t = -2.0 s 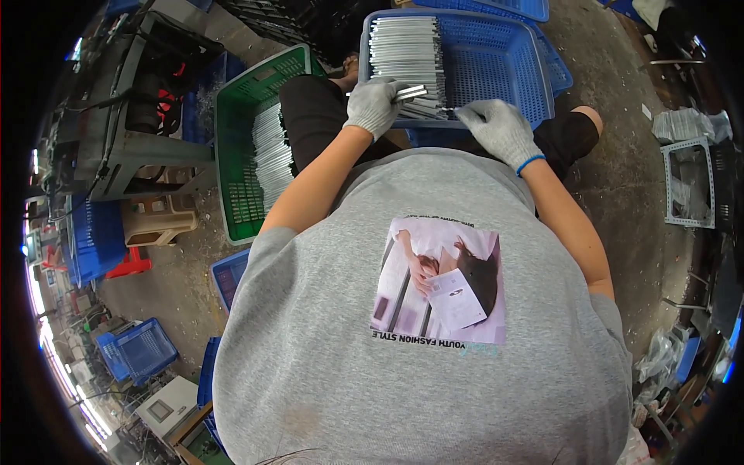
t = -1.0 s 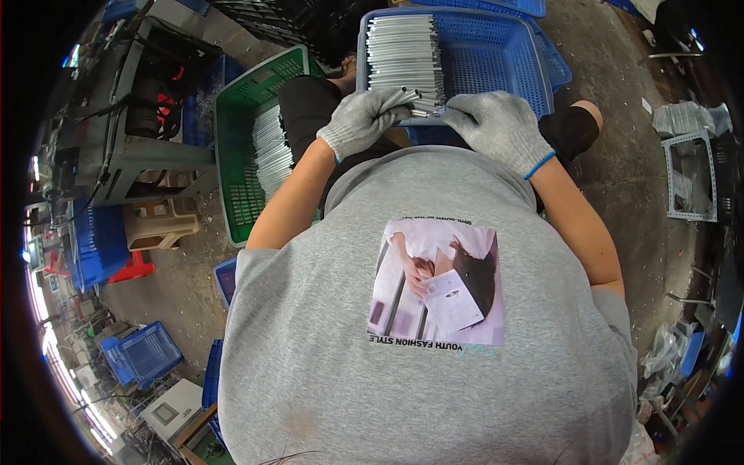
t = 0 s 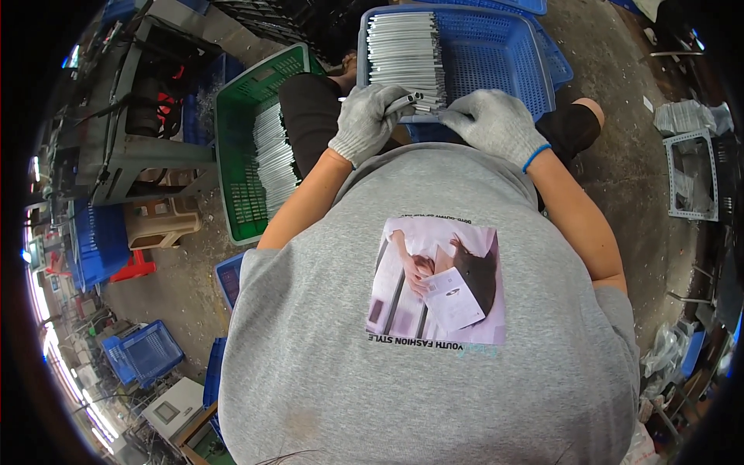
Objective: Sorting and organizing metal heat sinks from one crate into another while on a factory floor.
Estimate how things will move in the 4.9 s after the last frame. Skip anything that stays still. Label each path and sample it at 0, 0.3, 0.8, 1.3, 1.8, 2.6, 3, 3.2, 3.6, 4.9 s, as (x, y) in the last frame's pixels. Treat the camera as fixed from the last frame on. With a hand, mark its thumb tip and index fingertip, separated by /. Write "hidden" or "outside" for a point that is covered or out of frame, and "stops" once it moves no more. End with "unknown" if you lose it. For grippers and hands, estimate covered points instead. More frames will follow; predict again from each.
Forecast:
blue-handled deburring tool: (439, 112) (457, 93) (462, 101) (447, 105) (444, 102) (449, 86) (459, 100) (457, 99) (448, 103) (442, 100)
small bunch of silver metal tubes: (400, 102) (404, 82) (401, 80) (401, 98) (400, 105) (401, 81) (407, 70) (398, 79) (396, 93) (400, 98)
left hand: (409, 109)/(407, 97) (410, 86)/(409, 81) (395, 86)/(399, 80) (388, 105)/(409, 100) (401, 105)/(410, 97) (404, 84)/(409, 79) (404, 70)/(403, 64) (395, 87)/(396, 85) (396, 101)/(403, 100) (398, 96)/(410, 89)
right hand: (450, 115)/(457, 118) (461, 97)/(468, 101) (467, 107)/(473, 111) (456, 108)/(462, 109) (457, 108)/(461, 112) (457, 93)/(461, 97) (463, 105)/(470, 109) (461, 103)/(469, 110) (456, 107)/(464, 112) (446, 103)/(452, 108)

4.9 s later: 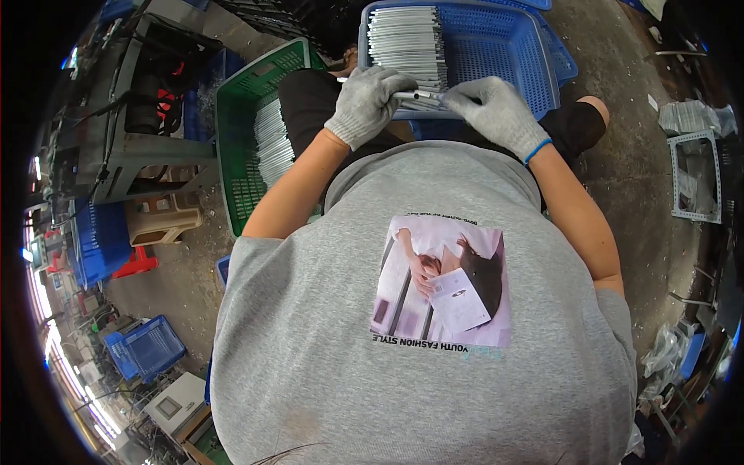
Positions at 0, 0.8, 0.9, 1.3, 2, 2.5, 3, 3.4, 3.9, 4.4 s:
blue-handled deburring tool: (443, 96) (460, 96) (457, 93) (450, 97) (449, 95) (446, 93) (441, 102) (460, 92) (486, 96) (473, 81)
small bunch of silver metal tubes: (401, 94) (397, 73) (403, 81) (409, 92) (410, 96) (401, 94) (403, 95) (393, 79) hidden hidden
left hand: (398, 92)/(411, 85) (393, 76)/(392, 75) (398, 85)/(399, 85) (405, 94)/(408, 93) (406, 100)/(409, 96) (407, 98)/(410, 91) (406, 98)/(410, 88) (398, 86)/(397, 79) (419, 71)/(419, 61) (384, 65)/(365, 54)
right hand: (448, 100)/(454, 105) (466, 102)/(471, 103) (463, 99)/(468, 99) (459, 104)/(467, 103) (457, 101)/(470, 102) (457, 103)/(463, 106) (448, 103)/(457, 106) (463, 95)/(465, 100) (474, 100)/(476, 91) (460, 66)/(462, 63)

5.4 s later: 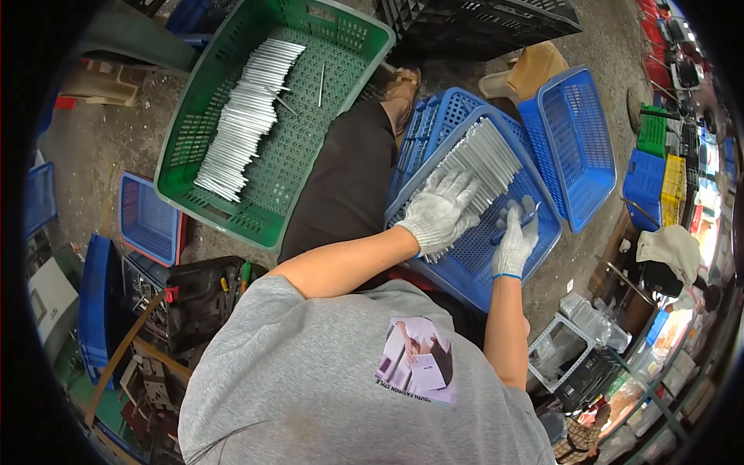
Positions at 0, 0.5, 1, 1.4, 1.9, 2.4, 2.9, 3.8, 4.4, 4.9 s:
blue-handled deburring tool: (514, 227) (502, 180) (422, 63) outside hidden hidden hidden hidden hidden hidden
left hand: (472, 217)/(474, 179) (488, 207)/(486, 170) (464, 188)/(462, 164) outside unknown
right hand: (514, 206)/(523, 199) (499, 166)/(498, 144) (567, 251)/(572, 257) (612, 222)/(609, 227) (648, 250)/(642, 254) (652, 292)/(647, 297) (643, 338)/(640, 343) outside (560, 340)/(549, 312) (576, 238)/(559, 208)

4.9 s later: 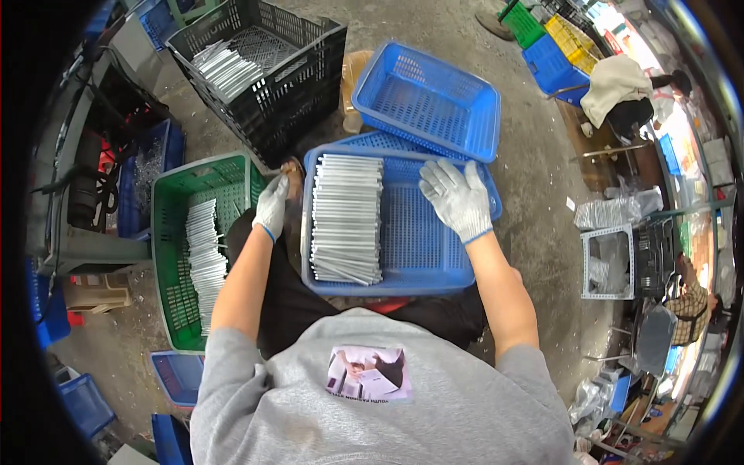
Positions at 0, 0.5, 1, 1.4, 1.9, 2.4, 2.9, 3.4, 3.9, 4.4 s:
empty blue plastic basket: (428, 100) (433, 100) (451, 95) (556, 149) (556, 238) (545, 356) (499, 405) (600, 256) (532, 112) (426, 58)
left hand: (284, 178)/(286, 177) (306, 174)/(307, 172) (306, 180)/(304, 176) (295, 179)/(291, 175) (269, 175)/(271, 175) (276, 172)/(278, 172) (303, 189)/(293, 182) (301, 202)/(292, 194) (299, 178)/(290, 168) (383, 93)/(375, 92)
right hand: (474, 163)/(437, 157) (425, 120)/(414, 126) (473, 125)/(469, 123) (553, 209)/(558, 207) (562, 262)/(568, 257) (560, 376)/(558, 375) (535, 417)/(540, 418) (609, 314)/(606, 312) (579, 178)/(572, 174) (527, 111)/(523, 104)

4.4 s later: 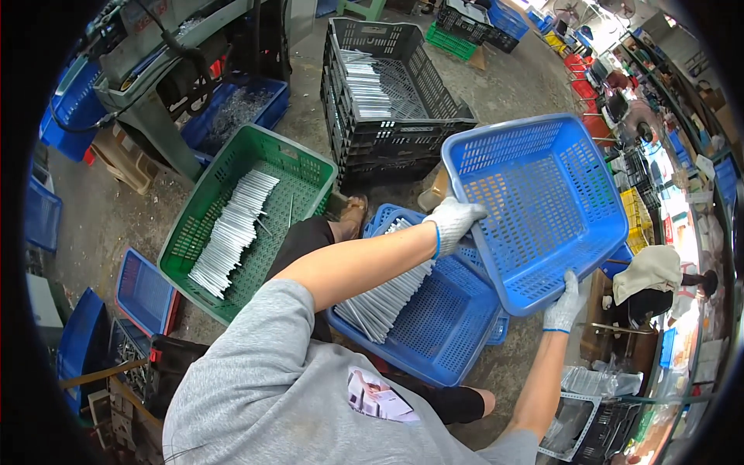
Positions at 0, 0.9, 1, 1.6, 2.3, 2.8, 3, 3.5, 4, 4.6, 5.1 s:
blue plastic basket of metal tubes: (416, 302) (416, 302) (416, 302) (416, 302) (416, 302) (416, 302) (416, 302) (415, 297) (431, 290) (473, 275) (478, 262)
empty blue plastic basket: (536, 209) (565, 101) (540, 91) (462, 84) (461, 165) stops
left hand: (484, 208)/(475, 200) (336, 232)/(346, 219) (325, 249)/(336, 235) (323, 255)/(332, 245) (324, 257)/(334, 248) (328, 249)/(333, 244) (329, 240)/(331, 236) (365, 212)/(359, 209) (382, 210)/(388, 223) (410, 255)/(408, 258) (228, 367)/(231, 364)
right hand: (570, 274)/(570, 266) (578, 132)/(582, 134) (559, 121)/(563, 124) (501, 106)/(510, 118) (489, 118)/(500, 120) (497, 261)/(508, 248) (504, 333)/(520, 331) (411, 357)/(399, 354) (434, 346)/(436, 337) (509, 289)/(501, 289) (508, 279)/(500, 284)

